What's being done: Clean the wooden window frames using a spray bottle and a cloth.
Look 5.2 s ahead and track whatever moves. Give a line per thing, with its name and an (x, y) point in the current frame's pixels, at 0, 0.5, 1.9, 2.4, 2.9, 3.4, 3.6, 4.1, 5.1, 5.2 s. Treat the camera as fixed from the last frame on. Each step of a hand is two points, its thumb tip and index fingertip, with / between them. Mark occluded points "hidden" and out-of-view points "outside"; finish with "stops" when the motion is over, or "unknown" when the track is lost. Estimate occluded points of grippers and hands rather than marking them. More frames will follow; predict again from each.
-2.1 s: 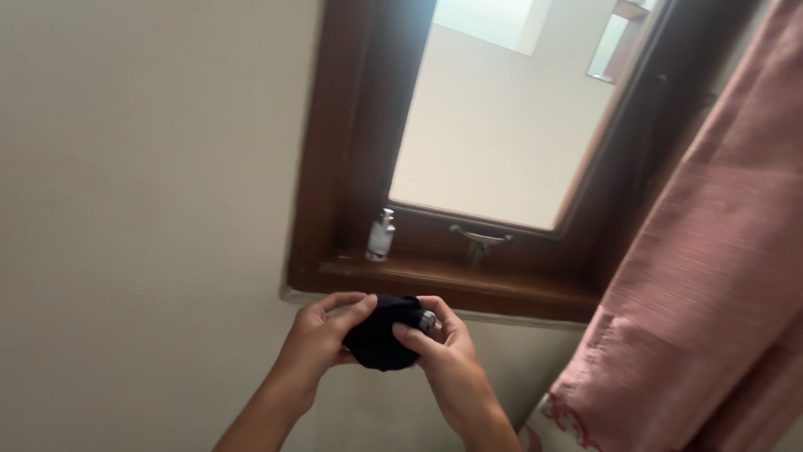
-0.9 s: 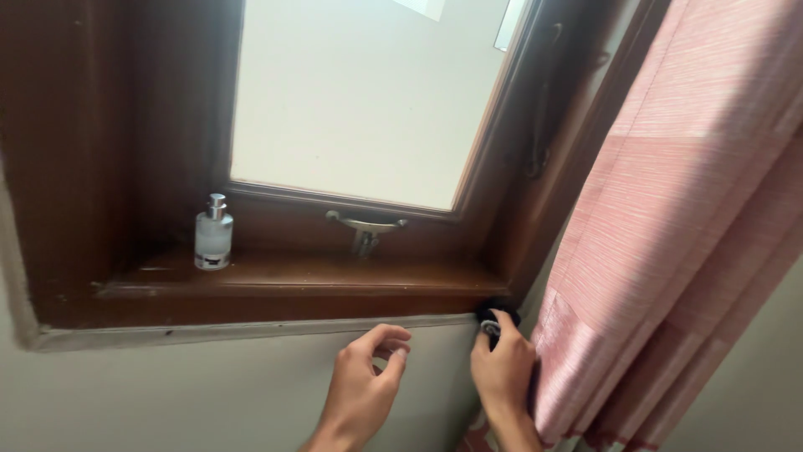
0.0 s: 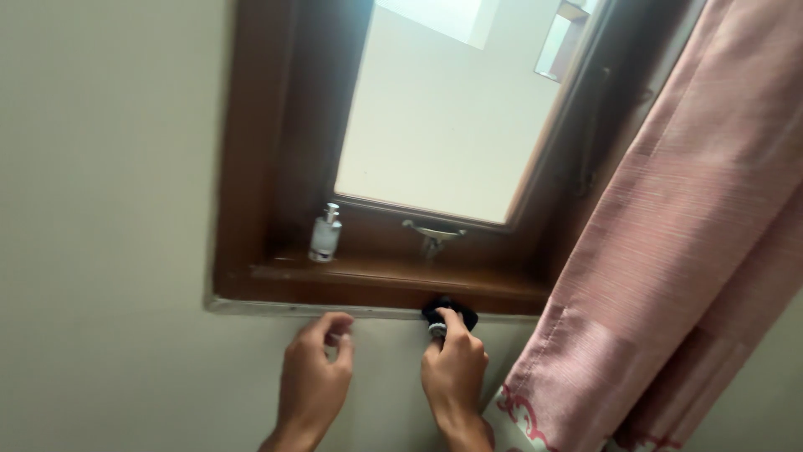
black cloth: (449, 315) (333, 298) (426, 297) (544, 302) (556, 292) (576, 281) (552, 297) (494, 306) (315, 298) (283, 298)
left hand: (348, 337)/(349, 323) (227, 316)/(190, 242) (348, 332)/(353, 282) (434, 344)/(446, 306) (439, 338)/(452, 298) (438, 346)/(453, 305) (437, 346)/(450, 306) (349, 335)/(361, 298) (230, 333)/(188, 223) (222, 337)/(175, 222)
right hand: (441, 334)/(440, 310) (327, 319)/(323, 292) (445, 321)/(424, 293) (563, 330)/(545, 301) (554, 306)/(558, 292) (564, 290)/(571, 277) (553, 306)/(554, 293) (484, 314)/(492, 299) (309, 327)/(304, 295) (281, 328)/(273, 296)

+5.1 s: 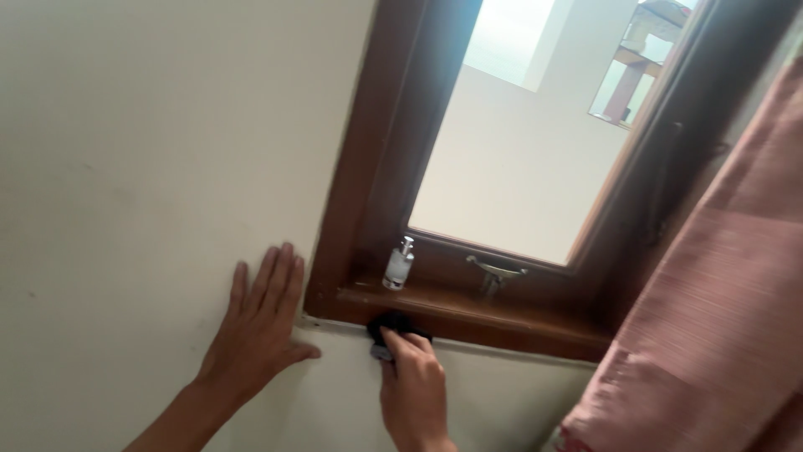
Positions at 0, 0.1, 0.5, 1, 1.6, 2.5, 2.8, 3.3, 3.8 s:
black cloth: (395, 331) (368, 328) (297, 301) (320, 300) (328, 252) (304, 307) (321, 315) (437, 337) (521, 364)
left hand: (322, 354)/(303, 255) (315, 357)/(293, 254) (287, 350)/(280, 243) (275, 351)/(276, 248) (278, 332)/(277, 240) (268, 303)/(278, 239) (284, 325)/(306, 267) (381, 360)/(396, 321) (466, 387)/(478, 348)
right hand: (388, 358)/(386, 327) (364, 356)/(360, 325) (315, 325)/(304, 297) (339, 315)/(325, 288) (329, 267)/(335, 237) (312, 331)/(296, 311) (339, 338)/(314, 319) (443, 364)/(431, 335) (518, 382)/(515, 358)

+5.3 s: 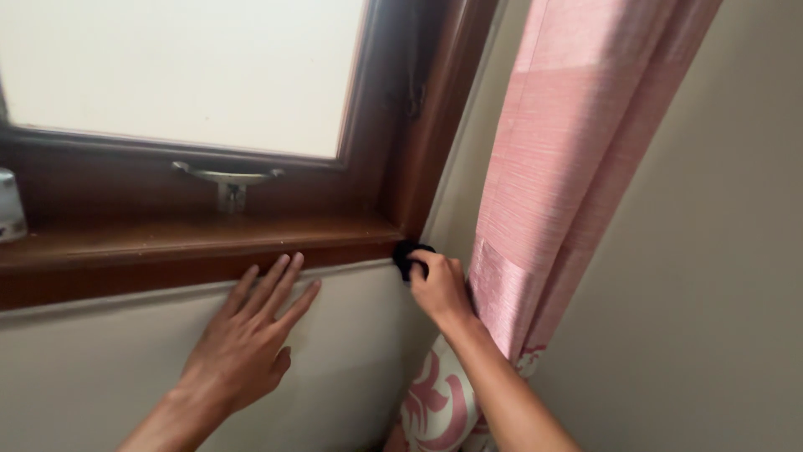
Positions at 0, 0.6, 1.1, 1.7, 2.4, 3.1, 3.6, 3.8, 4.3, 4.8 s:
black cloth: (412, 259) (420, 257) (423, 263) (407, 274) (297, 280) (171, 296) (42, 286) (50, 300) (64, 302) (149, 315)
left hand: (284, 352)/(323, 276) (293, 363)/(328, 290) (296, 336)/(317, 273) (254, 322)/(269, 279) (201, 324)/(214, 262) (87, 349)/outside (32, 361)/outside (25, 370)/outside (5, 384)/outside (47, 276)/(45, 236)
right hand: (417, 262)/(410, 252) (418, 260)/(423, 248) (423, 267)/(430, 250) (408, 274)/(408, 255) (303, 284)/(305, 260) (166, 298)/(181, 268) (41, 299)/(44, 265) (69, 302)/(57, 277) (76, 315)/(67, 285) (166, 289)/(149, 279)

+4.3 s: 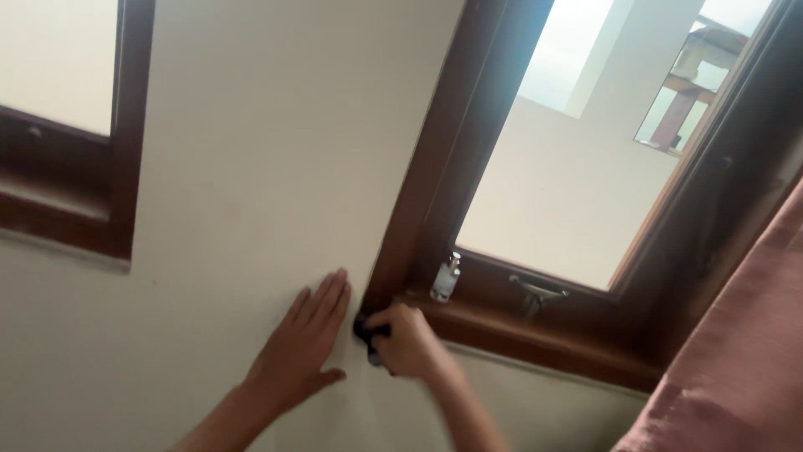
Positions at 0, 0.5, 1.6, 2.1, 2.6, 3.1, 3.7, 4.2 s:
black cloth: (370, 334) (426, 365) (423, 328) (415, 355) (413, 345) (404, 334) (440, 351) (485, 386)
left hand: (344, 379)/(350, 283) (393, 319)/(388, 291) (400, 313)/(402, 312) (411, 339)/(407, 339) (407, 348)/(410, 346) (390, 336)/(400, 335) (444, 354)/(440, 359) (482, 370)/(478, 378)
right hand: (375, 345)/(373, 322) (441, 349)/(430, 337) (463, 330)/(450, 323) (433, 359)/(433, 338) (430, 362)/(435, 344) (411, 384)/(411, 347) (451, 358)/(451, 370) (490, 381)/(475, 358)

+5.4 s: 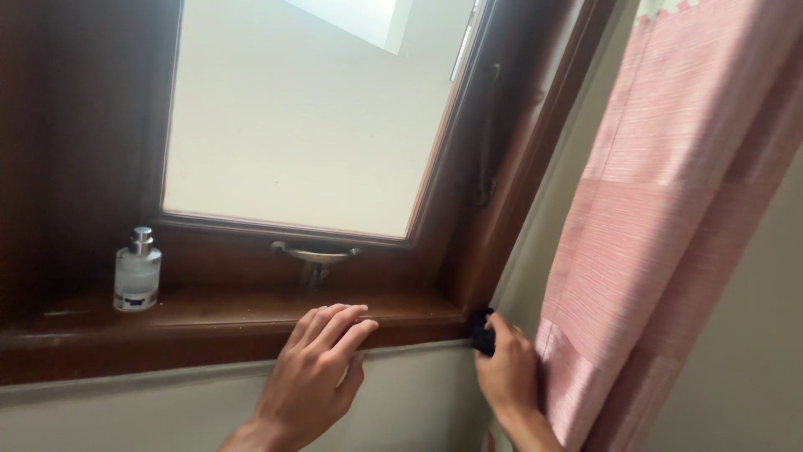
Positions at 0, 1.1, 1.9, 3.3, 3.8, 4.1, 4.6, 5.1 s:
black cloth: (483, 331) (481, 350) (490, 348) (392, 370) (267, 381) (170, 384) (46, 392) (52, 395)
left hand: (357, 357)/(366, 323) (368, 369)/(374, 312) (366, 387)/(374, 320) (254, 416)/(242, 327) (44, 420)/outside (52, 418)/outside (53, 420)/outside outside
right hand: (480, 343)/(487, 323) (496, 365)/(477, 332) (499, 356)/(483, 329) (385, 374)/(380, 350) (263, 392)/(257, 350) (175, 395)/(167, 349) (60, 409)/(29, 362) (92, 411)/(50, 362)

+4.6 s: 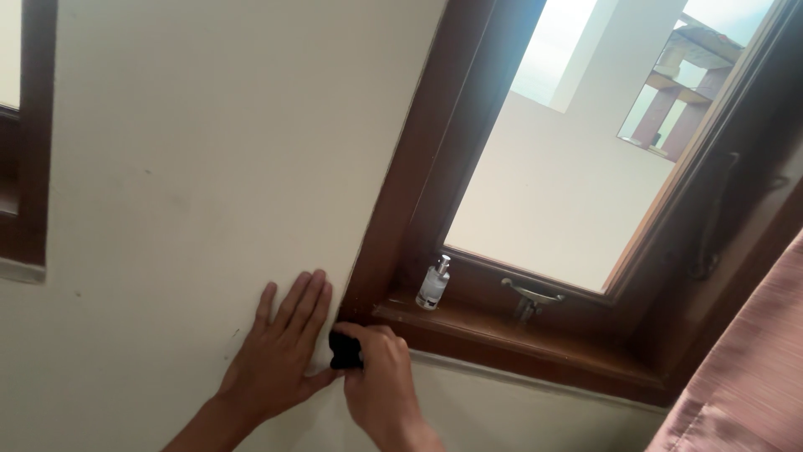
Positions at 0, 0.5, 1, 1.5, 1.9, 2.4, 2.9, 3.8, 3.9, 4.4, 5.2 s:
black cloth: (345, 349) (351, 352) (366, 346) (382, 344) (341, 367) (405, 374) (537, 392) (659, 410) (664, 439) (742, 313) (692, 405)
left hand: (343, 370)/(328, 283) (333, 403)/(324, 297) (325, 417)/(323, 306) (320, 414)/(319, 304) (326, 417)/(319, 310) (368, 404)/(367, 318) (455, 431)/(468, 364) (542, 434)/(547, 345) (543, 441)/(550, 350) (562, 419)/(549, 353) (574, 407)/(565, 343)
right hand: (351, 363)/(339, 326) (369, 370)/(352, 329) (382, 364)/(366, 324) (388, 356)/(382, 314) (362, 392)/(341, 353) (432, 400)/(406, 361) (543, 413)/(537, 383) (668, 423)/(666, 404) (672, 440)/(661, 434) (764, 341)/(746, 297) (706, 443)/(685, 398)

